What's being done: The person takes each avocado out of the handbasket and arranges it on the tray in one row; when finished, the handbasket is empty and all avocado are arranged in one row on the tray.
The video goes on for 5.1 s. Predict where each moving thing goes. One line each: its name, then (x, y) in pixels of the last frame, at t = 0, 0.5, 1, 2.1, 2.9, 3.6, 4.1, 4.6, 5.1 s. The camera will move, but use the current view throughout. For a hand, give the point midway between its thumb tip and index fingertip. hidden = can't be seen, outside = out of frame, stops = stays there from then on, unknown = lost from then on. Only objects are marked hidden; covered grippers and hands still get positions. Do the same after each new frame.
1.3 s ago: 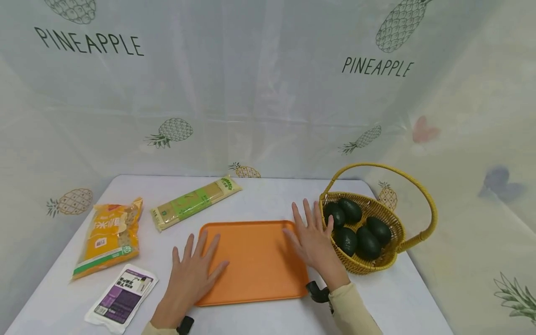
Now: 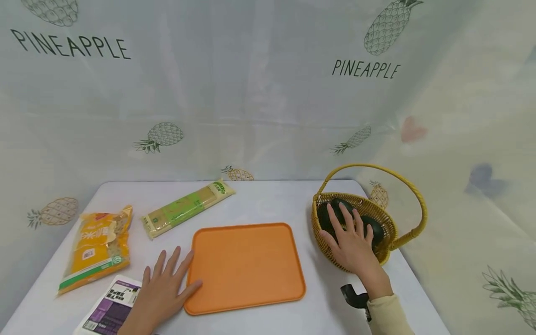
dark green avocado: (342, 241) (342, 241) (342, 241) (342, 240) (345, 237) (351, 236) (353, 234) (350, 234) (346, 234)
left hand: (197, 272) (192, 277) stops
right hand: (328, 222) (344, 228) (346, 241) (341, 245) (345, 241) (349, 238) (350, 236) (347, 235) (342, 235)

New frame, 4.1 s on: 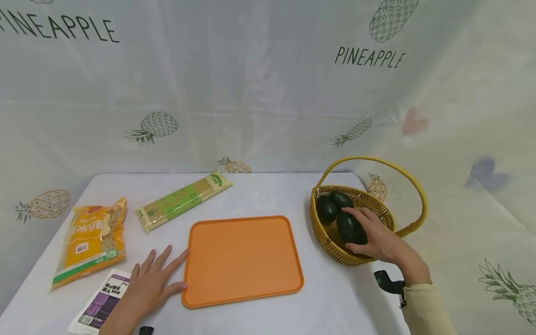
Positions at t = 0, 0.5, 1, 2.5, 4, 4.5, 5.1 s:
dark green avocado: (352, 229) (350, 229) (345, 229) (324, 222) (292, 224) (277, 227) (257, 235)
right hand: (348, 230) (345, 230) (341, 229) (323, 226) (290, 230) (275, 234) (254, 242)

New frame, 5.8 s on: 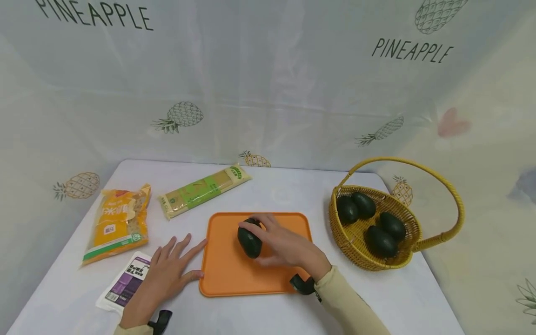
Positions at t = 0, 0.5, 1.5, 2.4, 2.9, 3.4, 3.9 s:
dark green avocado: (250, 238) (232, 243) (213, 245) stops
right hand: (247, 246) (227, 250) (206, 253) (219, 243) (225, 241) (231, 239) (237, 237)

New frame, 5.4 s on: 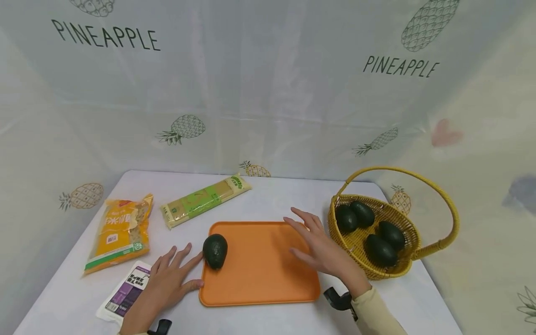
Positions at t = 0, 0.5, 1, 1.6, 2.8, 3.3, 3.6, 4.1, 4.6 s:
dark green avocado: (346, 219) (346, 219) (346, 219) (346, 218) (345, 219) (346, 220) (347, 221) (353, 221) (359, 219)
right hand: (287, 238) (312, 232) (334, 226) (345, 220) (342, 223) (342, 222) (342, 225) (350, 223) (354, 220)

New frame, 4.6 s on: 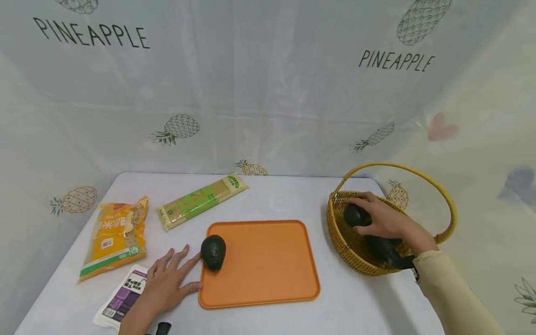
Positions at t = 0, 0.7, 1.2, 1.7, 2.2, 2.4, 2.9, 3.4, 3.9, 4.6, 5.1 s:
dark green avocado: (357, 216) (345, 216) (328, 219) (313, 218) (297, 221) (294, 222) (284, 224) (275, 226) (262, 228) (248, 235) (240, 244)
right hand: (352, 217) (341, 221) (327, 225) (310, 224) (294, 228) (290, 229) (280, 232) (271, 234) (258, 237) (243, 243) (235, 254)

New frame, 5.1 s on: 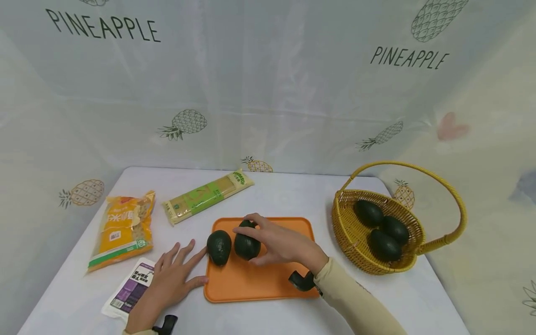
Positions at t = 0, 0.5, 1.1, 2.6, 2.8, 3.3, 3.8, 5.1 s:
right hand: (241, 250) (236, 257) (235, 255) (240, 256) (243, 255) (255, 254) (264, 253) (289, 249)

